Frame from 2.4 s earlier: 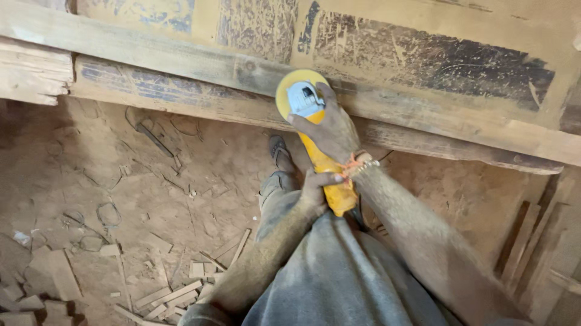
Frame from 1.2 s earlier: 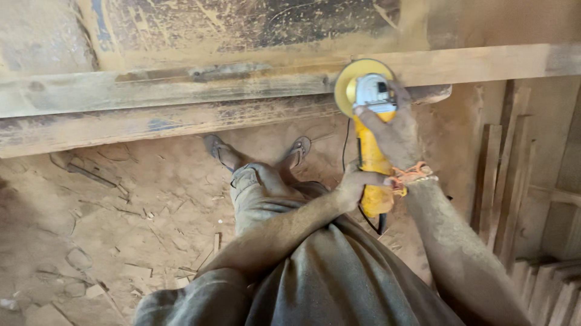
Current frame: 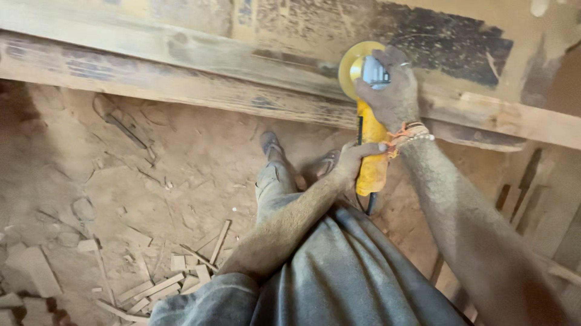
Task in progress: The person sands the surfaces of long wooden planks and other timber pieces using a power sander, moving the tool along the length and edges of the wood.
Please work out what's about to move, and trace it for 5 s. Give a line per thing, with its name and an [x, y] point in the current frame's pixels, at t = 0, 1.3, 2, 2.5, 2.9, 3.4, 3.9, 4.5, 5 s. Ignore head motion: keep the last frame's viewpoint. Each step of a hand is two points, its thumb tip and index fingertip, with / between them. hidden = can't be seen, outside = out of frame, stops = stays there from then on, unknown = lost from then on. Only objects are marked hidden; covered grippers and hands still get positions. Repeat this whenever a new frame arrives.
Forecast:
yellow power sander: [371, 118] [280, 110] [357, 132] [432, 156] [365, 144] [207, 129] [211, 134] [349, 160] [448, 177]
left hand: [381, 148]/[384, 150] [287, 135]/[295, 138] [359, 160]/[363, 163] [439, 188]/[435, 187] [373, 181]/[375, 174] [227, 158]/[236, 148] [228, 168]/[239, 153] [344, 190]/[350, 184] [440, 207]/[442, 201]
right hand: [358, 85]/[375, 57] [258, 70]/[273, 38] [350, 93]/[372, 67] [434, 119]/[458, 99] [356, 109]/[375, 84] [167, 104]/[177, 64] [179, 117]/[184, 76] [342, 134]/[368, 105] [449, 147]/[483, 127]

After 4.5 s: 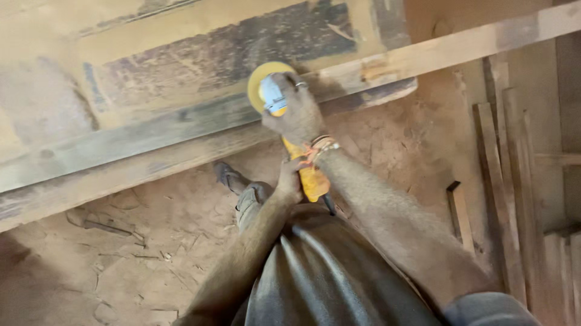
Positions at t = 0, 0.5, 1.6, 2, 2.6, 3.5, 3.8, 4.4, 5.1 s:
yellow power sander: [292, 134] [389, 110] [360, 128] [445, 115] [444, 138] [444, 154] [481, 146] [575, 128] [497, 149]
left hand: [306, 163]/[311, 156] [397, 141]/[399, 134] [376, 165]/[381, 157] [464, 147]/[472, 140] [463, 172]/[461, 161] [470, 187]/[468, 174] [508, 179]/[506, 163] outside [518, 180]/[518, 171]
right hand: [266, 113]/[275, 75] [373, 81]/[394, 48] [340, 107]/[360, 78] [431, 88]/[451, 59] [430, 121]/[443, 87] [425, 148]/[442, 102] [462, 137]/[481, 90] [560, 107]/outside [478, 145]/[483, 106]

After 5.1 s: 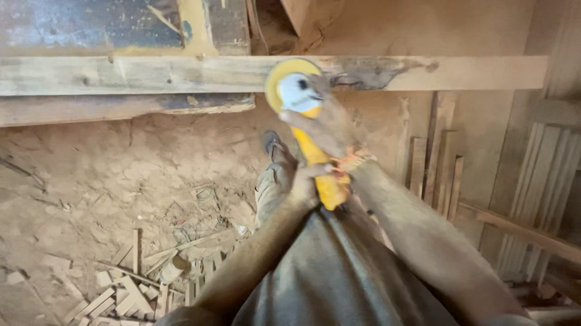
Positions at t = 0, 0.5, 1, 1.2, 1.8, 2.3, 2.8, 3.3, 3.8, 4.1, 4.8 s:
yellow power sander: [310, 134] [317, 128] [382, 127] [403, 128] [488, 126] [475, 111] [340, 123] [338, 117] [390, 121] [412, 126] [444, 123]
left hand: [329, 168]/[335, 162] [332, 163]/[340, 160] [389, 166]/[398, 163] [410, 168]/[416, 163] [491, 168]/[493, 165] [485, 150]/[486, 143] [358, 154]/[368, 152] [349, 144]/[359, 142] [400, 153]/[408, 154] [418, 159]/[425, 157] [442, 158]/[445, 160]
right hand: [282, 121]/[295, 85] [292, 112]/[321, 73] [364, 104]/[399, 72] [390, 106]/[425, 74] [493, 96]/[526, 74] [481, 76]/[510, 54] [317, 106]/[332, 69] [310, 96]/[342, 54] [376, 99]/[404, 62] [400, 102]/[429, 69] [448, 89]/[479, 74]

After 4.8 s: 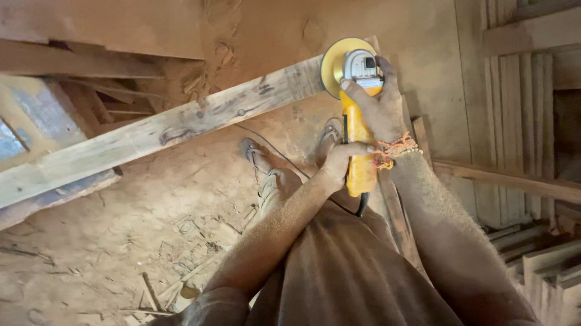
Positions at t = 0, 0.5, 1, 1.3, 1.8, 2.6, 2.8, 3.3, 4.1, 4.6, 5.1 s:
yellow power sander: [360, 116] [307, 117] [305, 108] [324, 115] [324, 121] [344, 144] [383, 149] [377, 164] [398, 151] [457, 129] [418, 127]
left hand: [369, 149]/[376, 148] [314, 154]/[324, 151] [309, 144]/[320, 140] [326, 149]/[335, 145] [324, 155]/[332, 149] [353, 179]/[360, 168] [393, 183]/[394, 178] [397, 190]/[399, 177] [419, 176]/[431, 167] [482, 160]/[490, 154] [441, 155]/[449, 148]
right hand: [347, 85]/[378, 60] [297, 85]/[332, 62] [295, 73]/[330, 51] [318, 79]/[353, 62] [317, 89]/[351, 72] [329, 121]/[361, 90] [370, 127]/[400, 98] [354, 152]/[372, 110] [371, 144]/[388, 98] [436, 112]/[462, 66] [394, 115]/[415, 68]

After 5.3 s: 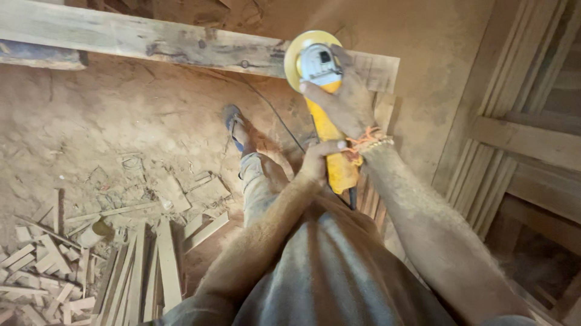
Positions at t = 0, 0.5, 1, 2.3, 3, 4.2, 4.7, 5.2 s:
yellow power sander: [326, 111] [360, 116] [404, 119] [189, 86] [111, 120] [137, 126] [187, 115] [202, 117]
long wooden plank: [186, 44] [186, 44] [186, 44] [186, 44] [215, 13] [35, 30] outside outside
left hand: [339, 145]/[350, 143] [370, 150]/[377, 150] [410, 158]/[411, 153] [216, 124]/[224, 112] [151, 148]/[153, 131] [166, 173]/[171, 148] [212, 155]/[220, 147] [214, 143]/[229, 145]
right hand: [303, 86]/[333, 47] [343, 88]/[376, 54] [407, 89]/[437, 66] [148, 58]/[157, 14] [346, 77]/[354, 34] [232, 110]/[246, 56] [152, 79]/[163, 39] [168, 76]/[184, 37]

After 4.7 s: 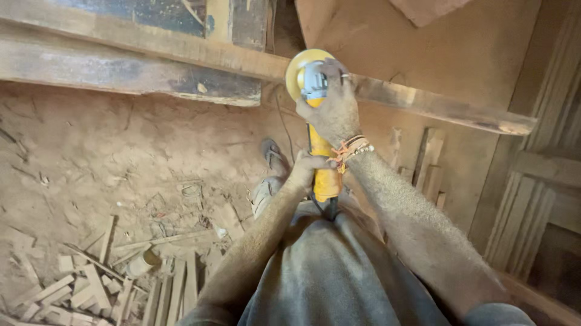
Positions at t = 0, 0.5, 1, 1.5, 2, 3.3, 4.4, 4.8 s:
yellow power sander: [320, 127] [332, 129] [320, 129] [312, 126] [315, 117] [284, 116] [170, 90] [120, 81]
left hand: [334, 163]/[337, 156] [335, 152]/[345, 154] [320, 151]/[329, 156] [307, 148]/[316, 154] [308, 139]/[310, 151] [289, 140]/[303, 142] [191, 118]/[206, 115] [148, 111]/[163, 108]
right hand: [301, 98]/[320, 65] [313, 95]/[332, 63] [306, 93]/[325, 64] [300, 86]/[322, 55] [312, 75]/[339, 47] [259, 80]/[273, 49] [125, 49]/[131, 17] [67, 40]/[65, 6]

